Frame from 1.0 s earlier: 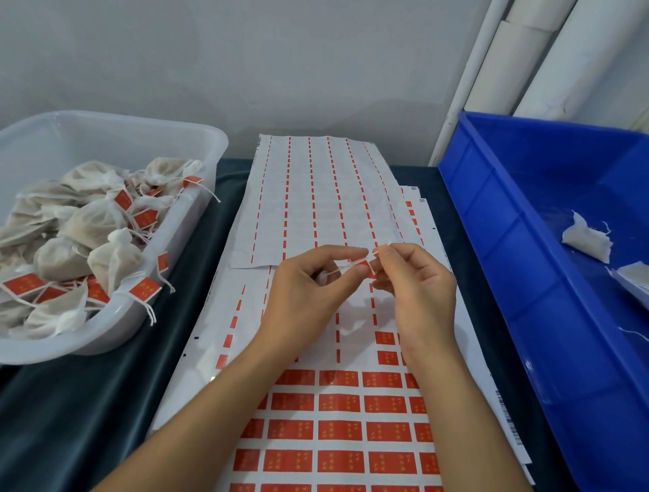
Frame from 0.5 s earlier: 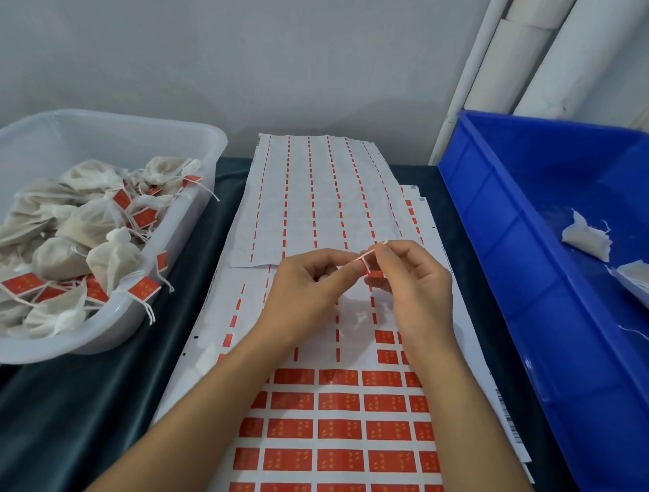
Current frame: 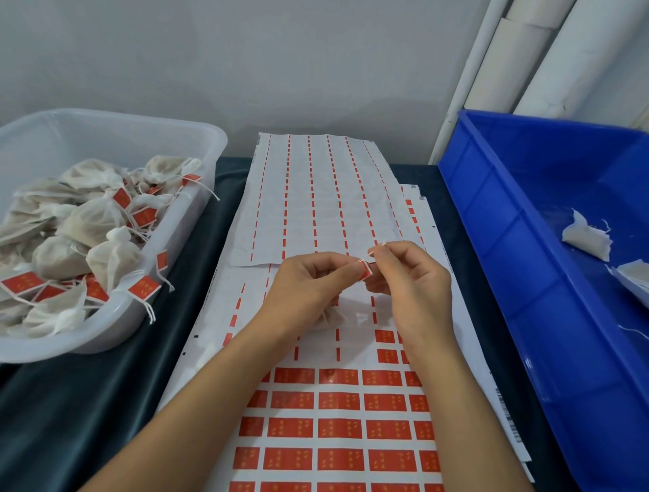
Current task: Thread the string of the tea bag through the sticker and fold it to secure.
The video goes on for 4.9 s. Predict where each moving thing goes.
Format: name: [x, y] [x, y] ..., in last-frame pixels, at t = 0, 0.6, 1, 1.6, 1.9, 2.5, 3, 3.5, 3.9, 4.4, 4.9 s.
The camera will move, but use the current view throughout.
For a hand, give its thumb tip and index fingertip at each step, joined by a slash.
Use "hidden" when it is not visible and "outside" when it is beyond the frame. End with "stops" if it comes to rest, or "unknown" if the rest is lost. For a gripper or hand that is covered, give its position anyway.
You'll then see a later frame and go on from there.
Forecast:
small red sticker label: [367, 268] [366, 268] [365, 269] [355, 262] [359, 268] [360, 271] [360, 272] [359, 269] [354, 270] stops
left hand: [358, 260]/[367, 269] [358, 263]/[365, 270] [355, 263]/[363, 271] [343, 255]/[352, 268] [349, 260]/[355, 269] [352, 265]/[356, 273] [356, 264]/[360, 277] [353, 264]/[355, 271] [349, 268]/[354, 276] [347, 267]/[353, 274] [348, 263]/[346, 271]
right hand: [380, 246]/[373, 250] [379, 247]/[373, 251] [379, 247]/[372, 249] [361, 259]/[367, 240] [364, 258]/[356, 256] [363, 262]/[358, 270] [365, 260]/[357, 268] [363, 257]/[355, 265] [357, 261]/[353, 270] [356, 261]/[352, 268] [357, 258]/[352, 263]

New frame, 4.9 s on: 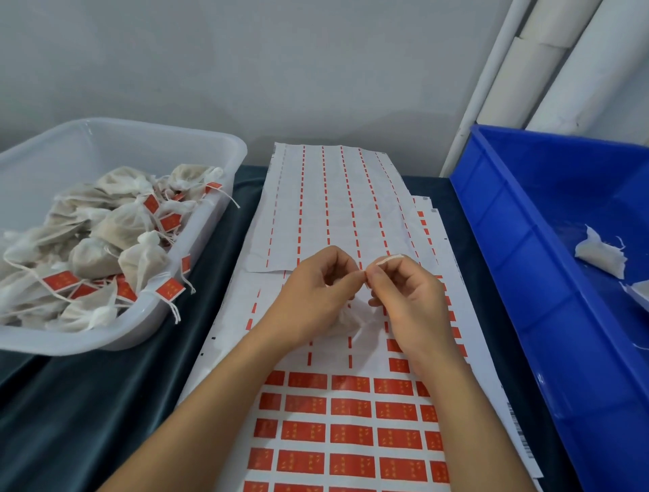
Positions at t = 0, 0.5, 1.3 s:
white cloth tea bag with string: [346, 322] [299, 308] [125, 222]
small red sticker label: [365, 276] [325, 266] [153, 109]
left hand: [361, 271]/[359, 278] [313, 265]/[309, 272] [121, 91]/[117, 93]
right hand: [370, 266]/[366, 271] [310, 295]/[314, 257] [191, 181]/[190, 115]

